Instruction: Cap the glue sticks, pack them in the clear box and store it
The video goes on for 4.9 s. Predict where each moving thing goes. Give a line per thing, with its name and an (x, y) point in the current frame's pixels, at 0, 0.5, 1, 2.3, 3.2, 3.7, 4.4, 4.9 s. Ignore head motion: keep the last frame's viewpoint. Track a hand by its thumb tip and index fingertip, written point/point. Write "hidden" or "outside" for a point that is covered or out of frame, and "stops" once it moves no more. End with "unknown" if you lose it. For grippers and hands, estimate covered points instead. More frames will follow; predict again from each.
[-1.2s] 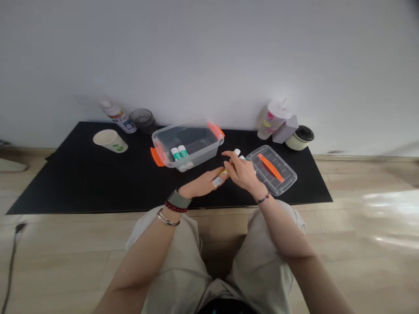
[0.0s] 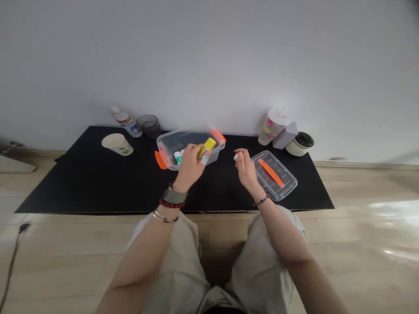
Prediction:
yellow glue stick: (206, 151) (191, 157) hidden (194, 158) stops
green glue stick: (243, 163) (243, 163) (243, 163) (223, 175) (223, 176) (220, 177) (224, 178) (224, 181)
white glue stick cap: (236, 157) (236, 157) (236, 157) (236, 157) (229, 159) (229, 165) (230, 169) (231, 172)
left hand: (209, 152)/(207, 150) (195, 155)/(190, 154) unknown
right hand: (239, 154)/(234, 153) (246, 151)/(242, 151) (244, 150)/(243, 152) (242, 161)/(234, 155) (233, 154)/(230, 158) (231, 161)/(230, 161) (228, 161)/(231, 170) (229, 162)/(231, 174)

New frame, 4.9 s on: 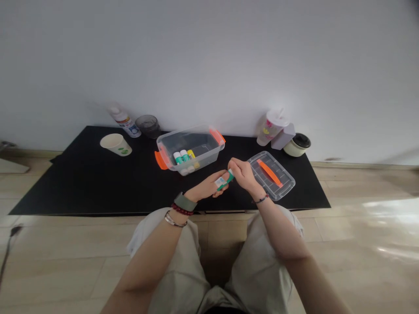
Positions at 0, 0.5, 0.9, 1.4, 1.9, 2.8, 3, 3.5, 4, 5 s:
yellow glue stick: (193, 158) (193, 158) (193, 158) (193, 158) (193, 158) (193, 158) (195, 158) (199, 158) (219, 168) (229, 172)
green glue stick: (225, 181) (224, 179) (225, 175) (221, 172) (200, 141) (198, 154) (202, 158) (210, 157) (230, 169) (235, 169)
white glue stick cap: (231, 172) (230, 169) (228, 167) (225, 164) (194, 130) (196, 148) (200, 149) (209, 151) (230, 162) (234, 162)
clear plastic box with orange latches: (191, 151) (191, 151) (191, 151) (191, 151) (191, 151) (191, 151) (191, 151) (198, 153) (218, 162) (222, 163)
left hand: (230, 174)/(229, 182) (230, 172)/(228, 180) (227, 177)/(223, 175) (226, 173)/(225, 171) (202, 137)/(192, 128) (202, 147)/(197, 143) (205, 147)/(202, 145) (200, 167)/(204, 165) (213, 180)/(222, 178) (200, 154)/(200, 150)
right hand: (229, 162)/(231, 173) (229, 162)/(232, 172) (229, 162)/(229, 172) (227, 160)/(224, 162) (237, 154)/(230, 154) (237, 155)/(231, 156) (239, 153)/(234, 155) (256, 145)/(251, 149) (246, 152)/(245, 147) (264, 157)/(267, 153)

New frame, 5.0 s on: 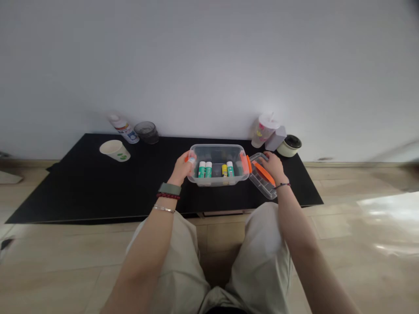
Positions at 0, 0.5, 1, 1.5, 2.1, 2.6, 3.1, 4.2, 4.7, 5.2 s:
clear lid with orange handle: (265, 174) (266, 173) (282, 158) (265, 145) (240, 144) (219, 159) stops
right hand: (258, 158)/(261, 154) (261, 175)/(265, 170) (279, 161)/(279, 158) (258, 149)/(257, 136) (242, 151)/(240, 144) (223, 160)/(222, 155) (220, 161)/(221, 155) (250, 145)/(246, 139) (246, 153)/(245, 145) (248, 155)/(244, 157)

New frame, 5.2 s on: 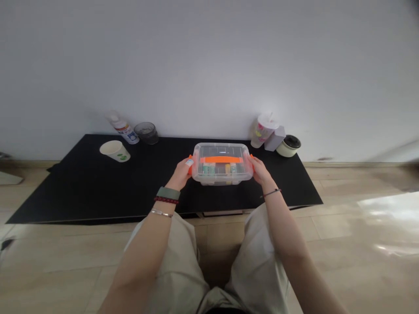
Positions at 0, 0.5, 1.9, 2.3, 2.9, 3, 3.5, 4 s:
white drawer: (227, 213) (227, 213) (227, 213) (227, 213) (254, 210) (253, 210) (257, 219) hidden
left hand: (195, 157)/(196, 159) (200, 157)/(191, 145) (201, 157)/(195, 145) (194, 152)/(188, 143) (205, 188)/(208, 184) (214, 196)/(217, 193) (230, 222)/(235, 216) unknown
right hand: (248, 155)/(244, 157) (247, 151)/(245, 145) (243, 151)/(244, 146) (232, 176)/(228, 177) (248, 207)/(246, 209) (247, 207)/(247, 209) (244, 226)/(244, 227) (237, 168)/(232, 163)

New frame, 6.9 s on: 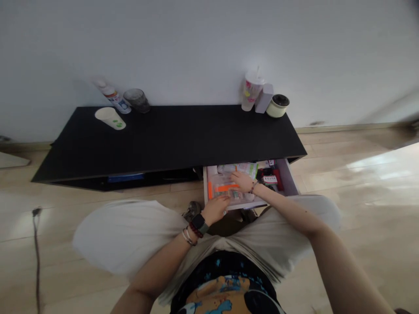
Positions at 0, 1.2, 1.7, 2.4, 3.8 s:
right hand: (230, 191)/(229, 181) (232, 173)/(227, 154) (231, 167)/(226, 153) (229, 151)/(229, 146) (240, 126)/(242, 109)

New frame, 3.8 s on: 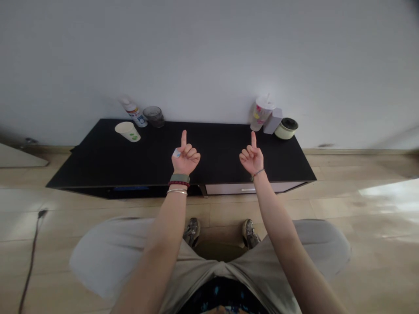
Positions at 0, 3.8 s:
left hand: (184, 144)/(184, 131) (193, 146)/(193, 144)
right hand: (250, 149)/(252, 132) (247, 136)/(245, 135)

